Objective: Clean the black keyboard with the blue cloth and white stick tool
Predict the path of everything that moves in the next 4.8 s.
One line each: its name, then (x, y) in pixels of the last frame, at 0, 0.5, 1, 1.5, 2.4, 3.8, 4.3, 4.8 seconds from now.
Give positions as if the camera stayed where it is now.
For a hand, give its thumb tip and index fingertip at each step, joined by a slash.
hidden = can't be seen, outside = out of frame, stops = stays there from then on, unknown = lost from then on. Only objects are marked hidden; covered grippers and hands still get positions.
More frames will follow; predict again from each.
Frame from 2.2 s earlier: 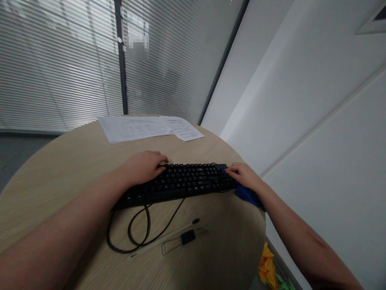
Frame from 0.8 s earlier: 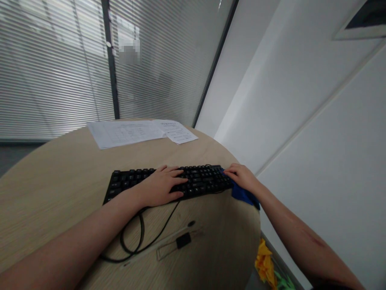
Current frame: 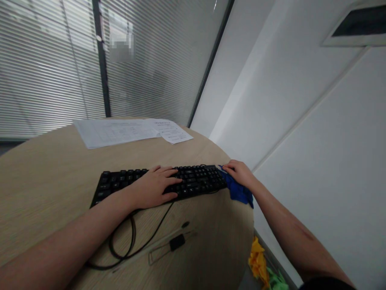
blue cloth: (239, 191) (239, 194) (239, 192) (238, 191) (233, 196) (200, 187) stops
left hand: (178, 194)/(183, 182) (178, 195)/(183, 182) (178, 194)/(184, 182) (178, 194)/(184, 182) (135, 186)/(140, 169) (124, 169)/(119, 179) stops
right hand: (223, 170)/(222, 172) (219, 175)/(218, 177) (221, 171)/(219, 173) (220, 172)/(218, 173) (220, 179)/(218, 180) (116, 207)/(110, 213) (115, 205)/(113, 211) (118, 206)/(114, 214)

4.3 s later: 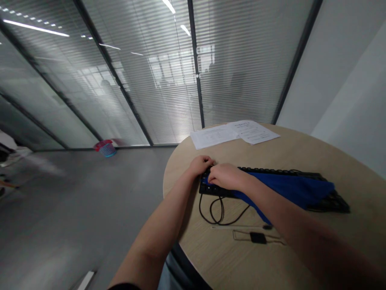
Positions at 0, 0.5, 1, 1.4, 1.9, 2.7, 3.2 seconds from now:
right hand: (211, 181)/(210, 185) (212, 183)/(210, 187) (213, 181)/(211, 184) (217, 180)/(215, 183) (217, 182)/(214, 186) (222, 182)/(219, 185) (221, 181)/(219, 184)

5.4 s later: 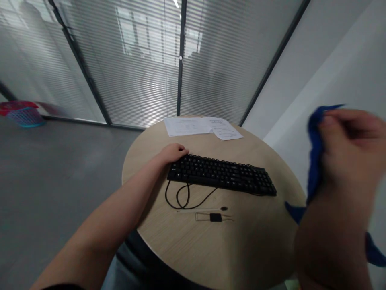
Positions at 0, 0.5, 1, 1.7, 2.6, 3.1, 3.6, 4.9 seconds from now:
blue cloth: (314, 165) (249, 187) (248, 188) (254, 188) (256, 189) (256, 189) (248, 201) (250, 203)
left hand: (189, 151)/(185, 156) (193, 153)/(190, 157) stops
right hand: (298, 135)/(290, 129) (204, 173)/(202, 173) (202, 178)/(198, 175) (210, 177)/(204, 175) (213, 177)/(208, 176) (213, 178)/(207, 177) (222, 174)/(222, 177) (217, 180)/(213, 176)

